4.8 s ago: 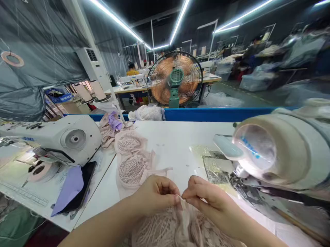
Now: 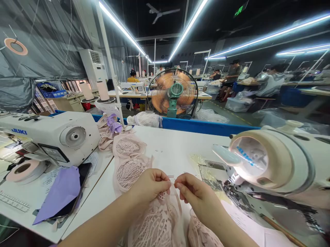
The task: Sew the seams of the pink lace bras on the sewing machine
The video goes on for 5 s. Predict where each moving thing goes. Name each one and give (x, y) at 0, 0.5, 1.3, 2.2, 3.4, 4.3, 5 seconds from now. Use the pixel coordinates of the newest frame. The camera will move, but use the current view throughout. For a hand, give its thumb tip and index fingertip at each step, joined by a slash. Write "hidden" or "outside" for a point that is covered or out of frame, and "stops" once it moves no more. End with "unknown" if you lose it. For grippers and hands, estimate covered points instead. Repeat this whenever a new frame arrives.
pink lace bra: (162, 225) (164, 226) (162, 223) (167, 221) (171, 222) (173, 222) (174, 221)
left hand: (172, 185)/(169, 185) (176, 188)/(172, 190) (174, 182)/(170, 187) (173, 181)/(176, 185) (173, 182)/(180, 184) (173, 186)/(181, 189) (178, 189)/(185, 191)
right hand: (177, 182)/(176, 188) (185, 182)/(184, 187) (178, 191)/(176, 198) (181, 191)/(178, 198) (183, 192)/(181, 200) (185, 197)/(182, 205) (187, 191)/(182, 201)

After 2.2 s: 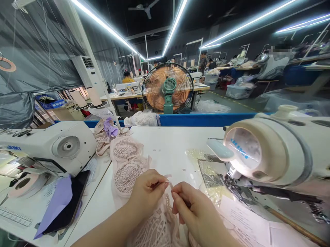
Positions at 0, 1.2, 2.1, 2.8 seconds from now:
left hand: (166, 183)/(170, 187) (166, 185)/(172, 186) (164, 189)/(172, 192) (169, 193)/(175, 195)
right hand: (175, 193)/(173, 200) (176, 194)/(175, 202) (177, 199)/(176, 209) (179, 194)/(175, 205)

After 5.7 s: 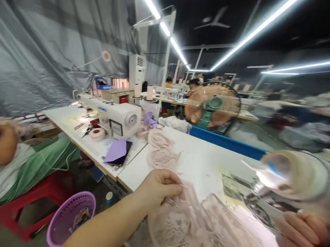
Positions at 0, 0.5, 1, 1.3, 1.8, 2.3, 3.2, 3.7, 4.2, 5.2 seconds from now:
pink lace bra: (191, 223) (197, 236) outside (195, 246) (223, 245) (258, 243) (236, 233) (235, 239) (241, 246) (238, 240)
left hand: (189, 189)/(182, 186) (191, 195)/(179, 191) (227, 239)/(220, 219) (199, 202)/(200, 189) outside/(191, 245) outside (235, 204)/(232, 201) (240, 214)/(230, 206) (232, 214)/(227, 207) (249, 212)/(233, 212)

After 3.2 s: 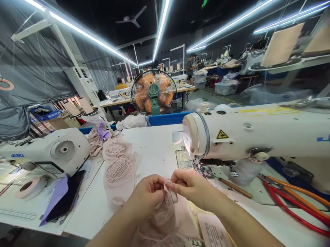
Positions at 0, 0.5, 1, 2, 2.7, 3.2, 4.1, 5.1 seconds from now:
pink lace bra: (173, 226) (175, 233) (179, 237) (170, 239) outside outside outside outside
left hand: (169, 193)/(169, 189) (174, 200)/(169, 195) (171, 204)/(168, 198) (173, 198)/(167, 204) (176, 207)/(173, 214) (175, 208)/(172, 214) (177, 214)/(175, 221) (185, 208)/(177, 212)
right hand: (168, 186)/(176, 192) (169, 192)/(177, 195) (170, 198)/(183, 201) (208, 201)/(206, 212) (167, 197)/(172, 200) (181, 200)/(185, 203) (185, 188)/(189, 198) (189, 223)/(195, 242)

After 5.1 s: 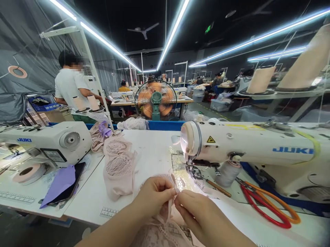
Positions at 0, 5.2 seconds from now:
pink lace bra: (168, 230) (168, 222)
left hand: (179, 192)/(172, 196) (171, 187)/(171, 192)

